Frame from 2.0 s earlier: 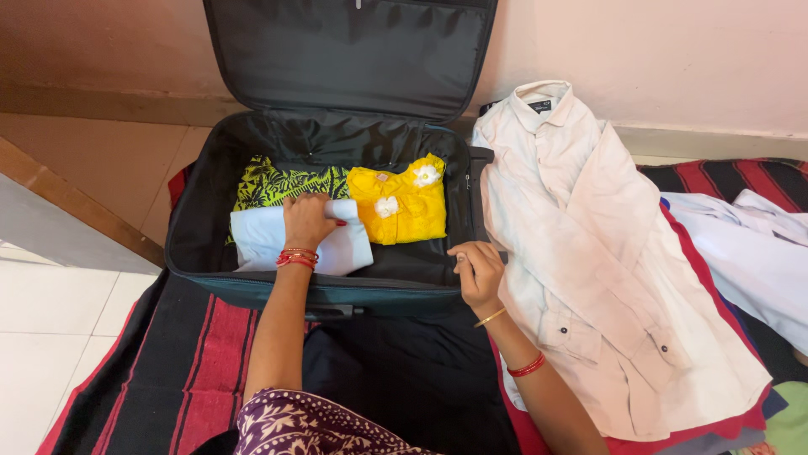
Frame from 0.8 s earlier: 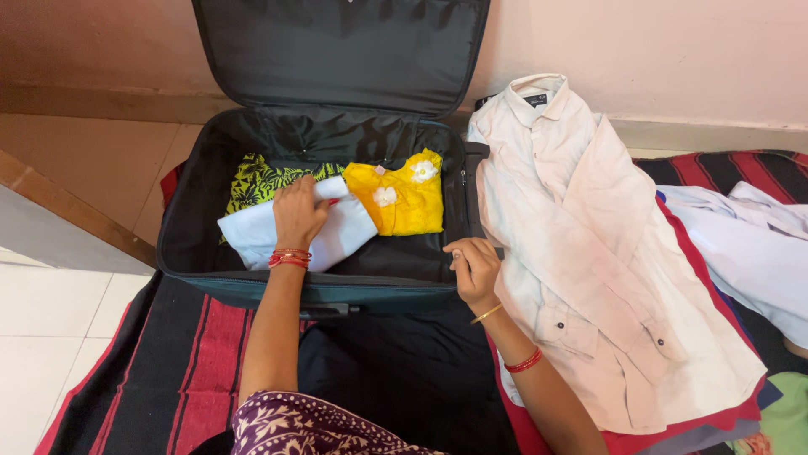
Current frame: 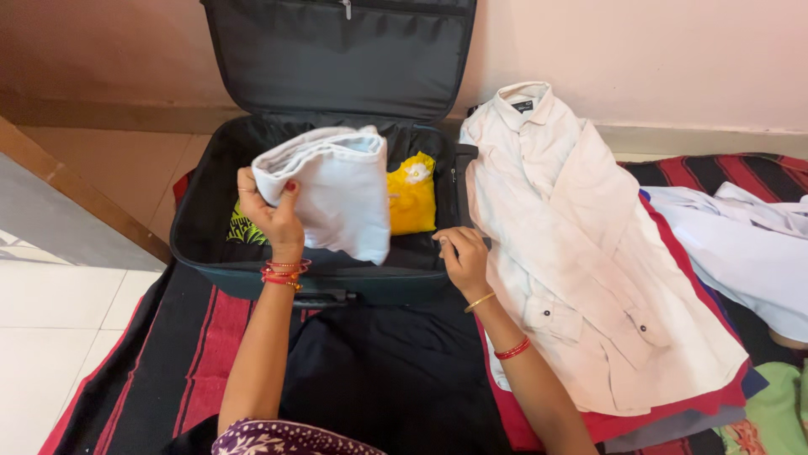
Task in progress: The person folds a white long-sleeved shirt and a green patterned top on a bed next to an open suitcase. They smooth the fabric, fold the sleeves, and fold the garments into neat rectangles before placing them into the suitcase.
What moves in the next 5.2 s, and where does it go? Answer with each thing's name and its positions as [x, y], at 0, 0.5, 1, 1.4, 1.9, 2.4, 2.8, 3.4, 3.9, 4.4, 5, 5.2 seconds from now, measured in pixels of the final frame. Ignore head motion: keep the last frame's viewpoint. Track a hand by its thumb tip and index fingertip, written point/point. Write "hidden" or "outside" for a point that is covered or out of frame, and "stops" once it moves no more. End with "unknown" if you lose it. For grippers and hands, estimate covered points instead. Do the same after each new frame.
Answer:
folded pale blue-white garment: [331, 192] [400, 268] [409, 288] [424, 289] [439, 260] [428, 246] [424, 243] [418, 251] [318, 214] [244, 189] [251, 195] [255, 199]
green and black patterned top: [246, 225] [246, 225] [246, 225] [246, 225] [246, 225] [285, 193] [277, 179] [267, 154] [146, 223] [151, 241] [214, 219] [264, 274]
left hand: [296, 177]/[276, 174] [312, 180]/[314, 163] [354, 232]/[340, 230] [372, 245]/[356, 229] [341, 220]/[330, 215] [329, 263]/[329, 244] [326, 225]/[314, 197] [287, 175]/[276, 168] [132, 205]/[120, 195] [171, 222]/[163, 221] [253, 193]/[238, 177] [322, 208]/[312, 191]
right hand: [444, 235]/[437, 236] [457, 288]/[452, 217] [445, 270]/[434, 242] [457, 274]/[456, 241] [481, 260]/[474, 234] [482, 264]/[475, 239] [481, 266]/[474, 238] [481, 262]/[473, 237] [417, 208]/[410, 180] [335, 155]/[335, 126] [380, 253]/[375, 232] [398, 266]/[403, 236]

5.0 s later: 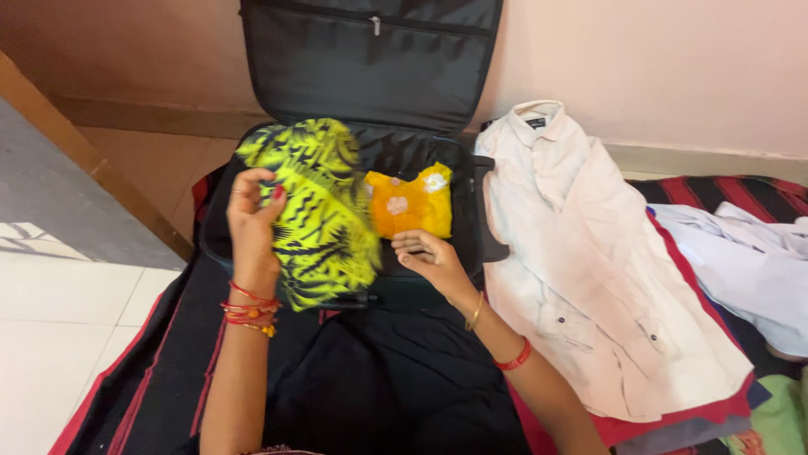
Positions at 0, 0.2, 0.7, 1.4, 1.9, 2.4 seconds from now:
folded pale blue-white garment: [323, 194] [343, 196] stops
green and black patterned top: [316, 209] [385, 235] [409, 262] [429, 278] [434, 249] [418, 246]
left hand: [286, 197]/[274, 181] [352, 213]/[343, 196] [389, 253]/[363, 226] [390, 256]/[380, 234] [414, 280]/[410, 243] [355, 256]/[356, 239]
right hand: [402, 259]/[398, 240] [421, 272]/[425, 244] [425, 274]/[435, 232] [452, 274]/[450, 246] [444, 277]/[431, 240] [482, 251]/[486, 209]

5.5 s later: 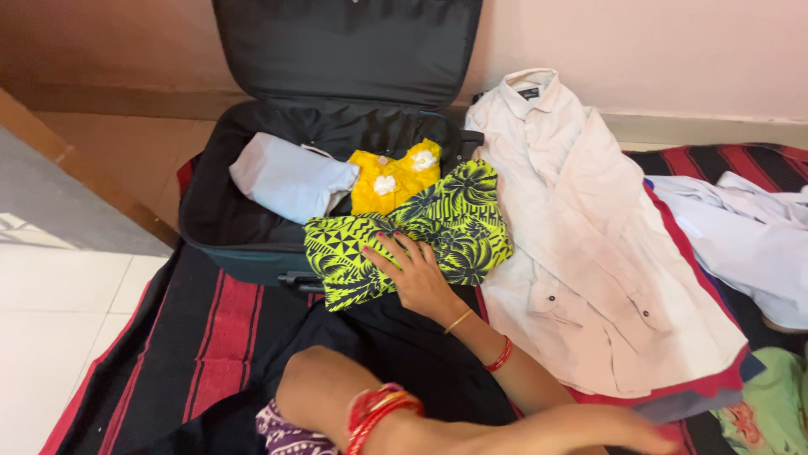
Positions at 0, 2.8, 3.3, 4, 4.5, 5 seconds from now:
green and black patterned top: [410, 238] [391, 255] [405, 247] [400, 245] [390, 241] [353, 249]
left hand: outside [322, 274]/[328, 264] [337, 254]/[343, 250] [334, 248]/[341, 242] [308, 233]/[314, 222] [232, 225]/[227, 208]

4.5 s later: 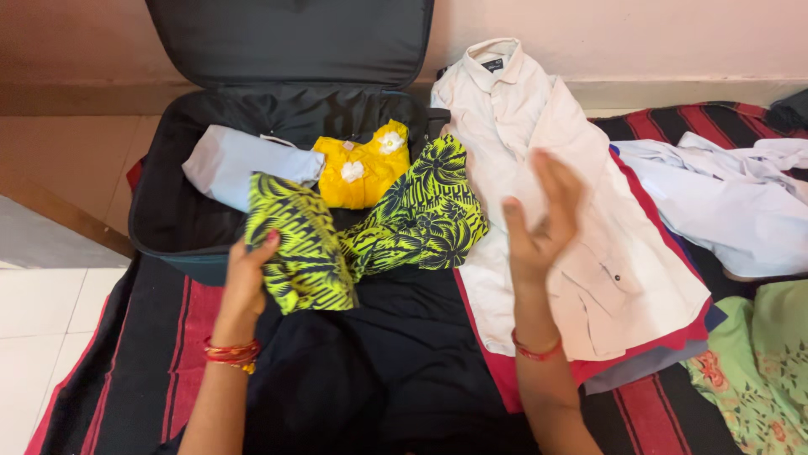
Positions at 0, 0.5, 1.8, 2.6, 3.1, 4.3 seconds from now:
green and black patterned top: [364, 234] [327, 246] [366, 235] [364, 238] [321, 250] [333, 249]
left hand: [276, 236]/[282, 224] [194, 236]/[186, 218] [302, 255]/[286, 233] [224, 257]/[245, 234] [105, 266]/[109, 231] [251, 268]/[250, 232]
right hand: [507, 198]/[538, 168] [456, 200]/[463, 179] [433, 209]/[430, 201] [427, 215]/[422, 211] stops

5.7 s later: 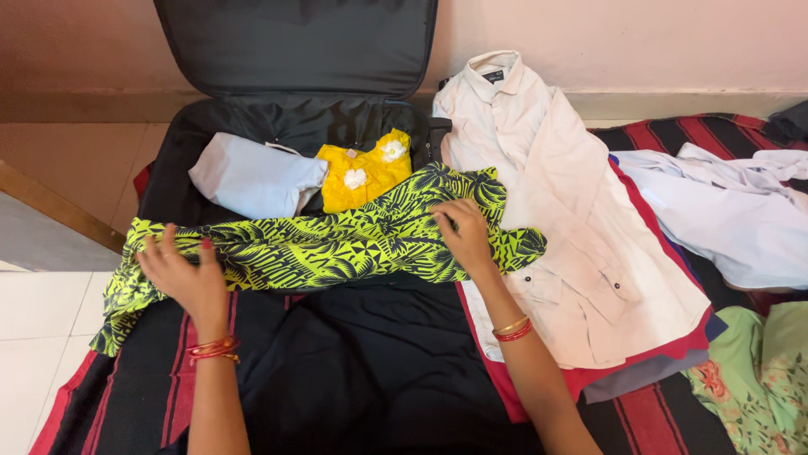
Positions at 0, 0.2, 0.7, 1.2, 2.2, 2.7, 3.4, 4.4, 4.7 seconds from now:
green and black patterned top: [335, 248] [332, 250] [337, 249] [341, 247] [340, 247] [343, 248] [344, 246] [348, 240] [353, 244]
left hand: [207, 244]/[173, 229] [245, 245]/[235, 232] [263, 248]/[258, 240] [300, 259]/[293, 235] stops
right hand: [437, 214]/[432, 210] [466, 200]/[464, 195] [494, 205]/[503, 195] [483, 207]/[500, 190] [475, 212]/[473, 208] [520, 197]/[516, 195] [497, 212]/[502, 193] [447, 114]/[503, 69] [427, 148]/[435, 119]

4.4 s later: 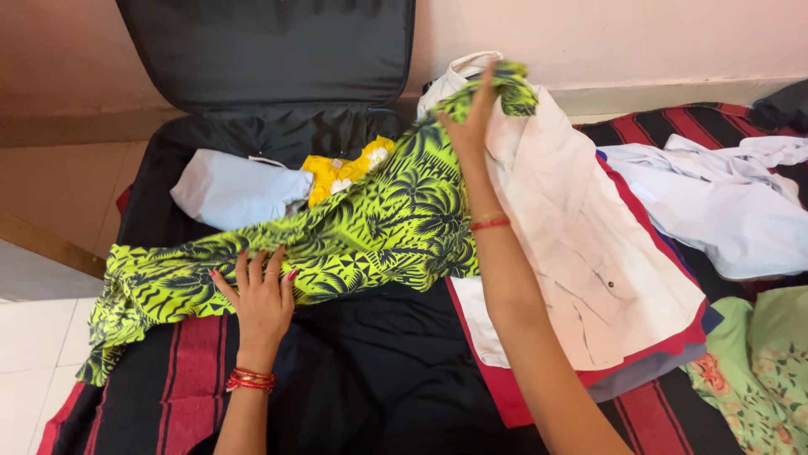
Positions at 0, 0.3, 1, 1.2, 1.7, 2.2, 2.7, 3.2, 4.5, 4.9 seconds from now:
green and black patterned top: [336, 249] [342, 252] [346, 253] [347, 252] [347, 252] [345, 251] [355, 255] [353, 253] [343, 272] [345, 278]
left hand: [288, 274]/[279, 247] [291, 272]/[280, 246] [290, 270]/[279, 246] [290, 271]/[280, 246] [291, 270]/[281, 245] [289, 272]/[279, 246] [295, 275]/[283, 248] [297, 275]/[284, 249] [276, 275]/[256, 258] [219, 301]/[192, 269]
right hand: [431, 116]/[485, 67] [413, 150]/[420, 120] [467, 220]/[464, 208] [469, 231]/[468, 219] [489, 218]/[487, 205] [491, 212]/[489, 204] [605, 267]/[573, 262] [437, 241]/[435, 228] [375, 355]/[360, 343] [381, 349]/[367, 330]

